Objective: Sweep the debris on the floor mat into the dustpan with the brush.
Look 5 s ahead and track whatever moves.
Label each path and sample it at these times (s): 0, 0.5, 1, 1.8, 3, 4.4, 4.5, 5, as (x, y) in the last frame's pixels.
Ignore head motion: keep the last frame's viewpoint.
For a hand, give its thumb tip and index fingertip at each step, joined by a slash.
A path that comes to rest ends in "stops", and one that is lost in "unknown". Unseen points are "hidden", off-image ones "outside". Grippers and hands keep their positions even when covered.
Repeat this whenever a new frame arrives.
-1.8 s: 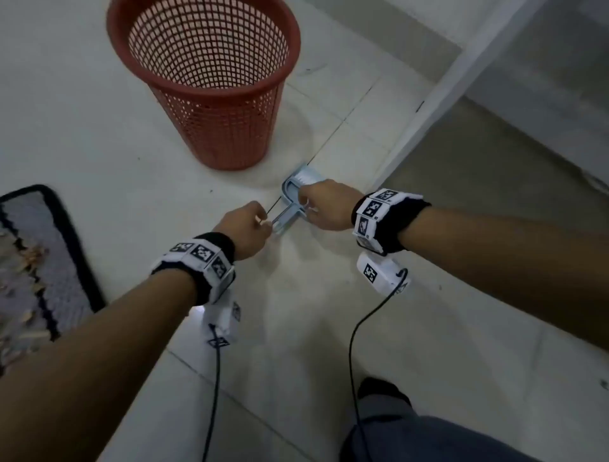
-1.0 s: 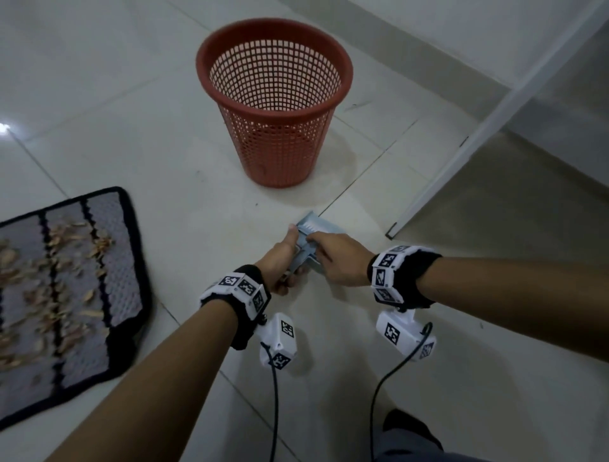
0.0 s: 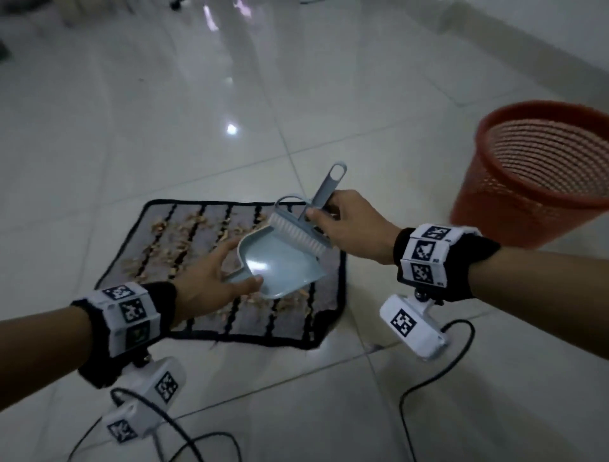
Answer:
light blue dustpan: (279, 264) (119, 316) (66, 342) (73, 346) (89, 333) (104, 318) (104, 318) (105, 323)
small blue hand brush: (306, 219) (92, 235) (98, 249) (131, 282) (119, 265) (144, 233) (139, 242) (111, 289)
pile of brown shavings: (181, 243) (181, 243) (181, 243) (185, 279) (178, 278) (177, 271) (173, 273) (143, 305)
left hand: (265, 278)/(252, 236) (101, 334)/(94, 324) (86, 368)/(48, 337) (99, 368)/(50, 349) (114, 350)/(75, 343) (129, 334)/(80, 320) stops
right hand: (308, 207)/(311, 221) (80, 229)/(90, 235) (102, 243)/(100, 251) (138, 271)/(128, 280) (123, 258)/(115, 266) (147, 233)/(150, 232) (143, 243)/(144, 242) (120, 288)/(123, 294)

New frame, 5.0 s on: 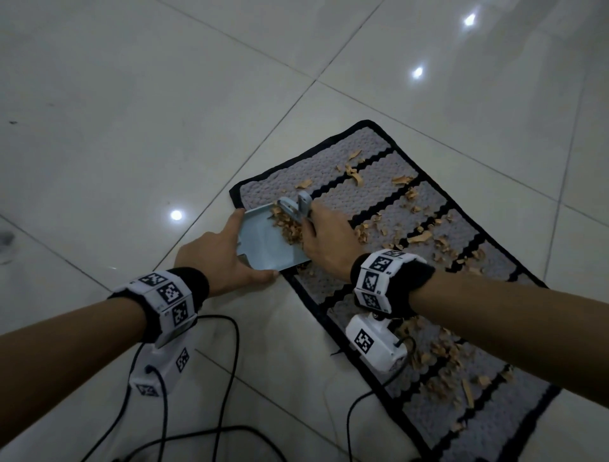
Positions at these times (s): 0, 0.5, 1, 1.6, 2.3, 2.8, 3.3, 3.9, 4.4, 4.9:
light blue dustpan: (268, 239) (266, 238) (268, 239) (257, 240) (260, 243) (261, 233) (266, 239) (274, 243) (283, 243) (281, 240)
small blue hand brush: (297, 207) (303, 202) (297, 191) (316, 198) (346, 228) (335, 236) (326, 229) (330, 186) (335, 184) (302, 219)
pile of brown shavings: (288, 227) (291, 247) (297, 244) (289, 244) (290, 245) (289, 237) (287, 242) (288, 239) (298, 232) (282, 247)
left hand: (277, 270)/(243, 206) (274, 272)/(237, 209) (278, 273)/(240, 210) (263, 274)/(228, 212) (267, 279)/(236, 212) (257, 269)/(239, 197) (262, 276)/(241, 207) (275, 279)/(245, 218) (294, 279)/(255, 228) (296, 274)/(255, 223)
right hand: (304, 213)/(302, 222) (319, 211)/(311, 208) (322, 189)/(309, 187) (332, 200)/(319, 197) (358, 226)/(354, 234) (340, 241)/(350, 248) (337, 229)/(349, 228) (334, 187)/(333, 192) (342, 192)/(336, 189) (316, 231)/(306, 219)

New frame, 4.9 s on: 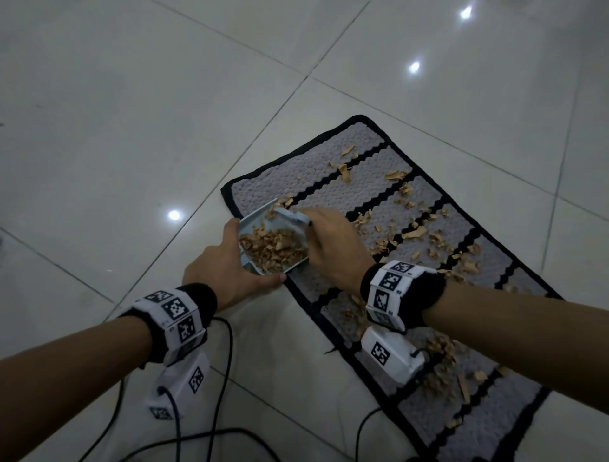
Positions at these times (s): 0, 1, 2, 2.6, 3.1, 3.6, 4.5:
light blue dustpan: (273, 240) (274, 235) (279, 224) (286, 193) (285, 194) (288, 194) (290, 199)
small blue hand brush: (294, 218) (324, 158) (328, 172) (348, 140) (326, 161) (319, 173) (347, 147)
pile of brown shavings: (273, 248) (272, 244) (277, 231) (283, 199) (283, 198) (287, 199) (287, 204)
left hand: (289, 274)/(247, 223) (285, 269)/(243, 212) (292, 257)/(249, 204) (294, 221)/(257, 172) (292, 223)/(257, 170) (299, 224)/(258, 172) (300, 230)/(258, 173)
right hand: (308, 230)/(298, 218) (338, 163)/(332, 162) (334, 180)/(336, 185) (352, 146)/(348, 144) (337, 170)/(331, 170) (329, 180)/(323, 178) (346, 155)/(343, 161)

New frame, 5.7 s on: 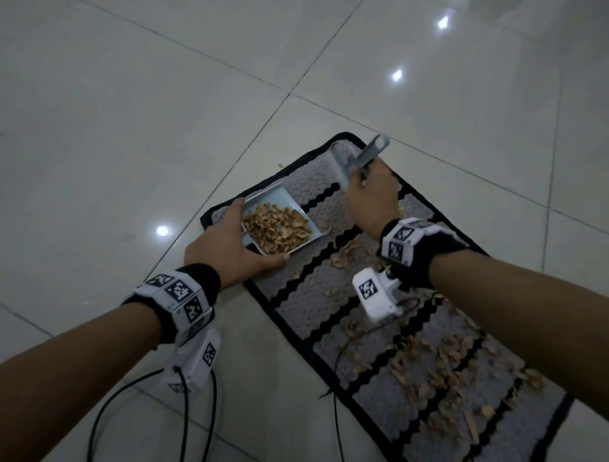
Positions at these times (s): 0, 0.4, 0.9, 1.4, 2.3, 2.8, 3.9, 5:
light blue dustpan: (280, 222) (294, 207) (295, 203) (274, 225) (287, 231) (284, 229) (263, 224) (263, 219)
small blue hand brush: (354, 165) (345, 153) (353, 170) (348, 202) (324, 215) (333, 197) (316, 178) (309, 152)
pile of brown shavings: (276, 228) (290, 212) (292, 209) (270, 231) (284, 237) (279, 235) (259, 230) (260, 225)
left hand: (290, 255)/(243, 197) (306, 237)/(262, 190) (305, 234)/(263, 184) (280, 259)/(244, 197) (302, 266)/(252, 208) (297, 263)/(246, 207) (280, 254)/(230, 209) (280, 247)/(229, 204)
right hand: (355, 166)/(349, 161) (354, 163)/(347, 156) (355, 170)/(349, 170) (358, 203)/(357, 210) (330, 223)/(328, 229) (337, 200)/(332, 198) (328, 176)/(317, 176) (318, 156)/(310, 156)

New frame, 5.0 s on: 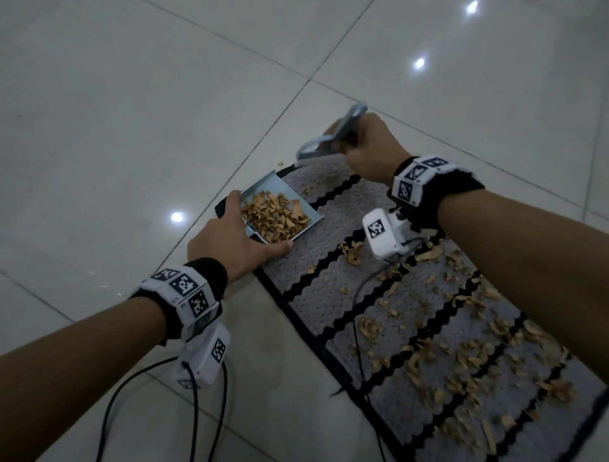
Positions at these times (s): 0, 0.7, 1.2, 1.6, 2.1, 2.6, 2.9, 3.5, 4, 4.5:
light blue dustpan: (279, 211) (273, 215) (258, 218) (259, 220) (259, 226) (265, 228) (279, 227) (280, 228) (244, 273) (255, 270)
small blue hand brush: (328, 142) (329, 138) (270, 132) (308, 132) (290, 167) (381, 151) (327, 177) (335, 202) (341, 202) (304, 219)
pile of brown shavings: (275, 216) (270, 222) (255, 225) (256, 226) (256, 232) (261, 234) (275, 233) (274, 239) (239, 282) (251, 279)
left hand: (295, 241)/(244, 194) (291, 248)/(242, 199) (278, 249)/(224, 203) (279, 250)/(225, 204) (277, 257)/(226, 211) (277, 263)/(230, 204) (291, 263)/(246, 203) (292, 267)/(242, 202) (259, 317)/(211, 252) (272, 308)/(219, 248)
right hand: (338, 146)/(329, 146) (336, 141)/(324, 146) (281, 131)/(273, 132) (316, 131)/(305, 137) (302, 166)/(294, 169) (385, 149)/(380, 149) (336, 184)/(333, 189) (340, 197)/(331, 199) (349, 205)/(350, 217) (317, 228)/(315, 235)

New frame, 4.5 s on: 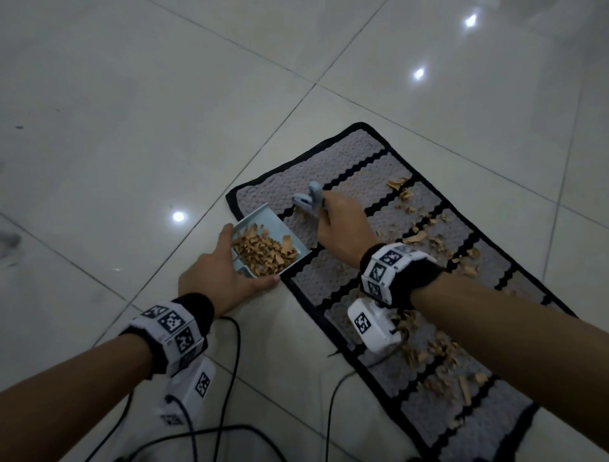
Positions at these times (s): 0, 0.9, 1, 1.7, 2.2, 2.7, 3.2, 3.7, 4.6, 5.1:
light blue dustpan: (266, 244) (273, 243) (273, 242) (317, 242) (293, 256) (281, 274) (285, 276) (288, 274) stops
small blue hand brush: (310, 201) (304, 228) (323, 220) (443, 170) (387, 204) (368, 213) (383, 190) (405, 187) (362, 214) (332, 192)
pile of brown shavings: (264, 251) (268, 250) (270, 250) (311, 250) (287, 263) (276, 281) (280, 284) (284, 281) stops
left hand: (281, 275)/(236, 225) (285, 277)/(246, 232) (285, 278)/(245, 229) (326, 282)/(284, 219) (303, 295)/(263, 237) (289, 313)/(251, 255) (295, 318)/(252, 260) (299, 313)/(257, 258) stops
right hand: (321, 209)/(319, 215) (316, 229)/(312, 234) (329, 222)/(332, 231) (447, 171)/(441, 164) (400, 211)/(389, 205) (380, 222)/(369, 215) (392, 205)/(386, 195) (413, 192)/(404, 186) (372, 226)/(361, 210) (342, 195)/(337, 200)

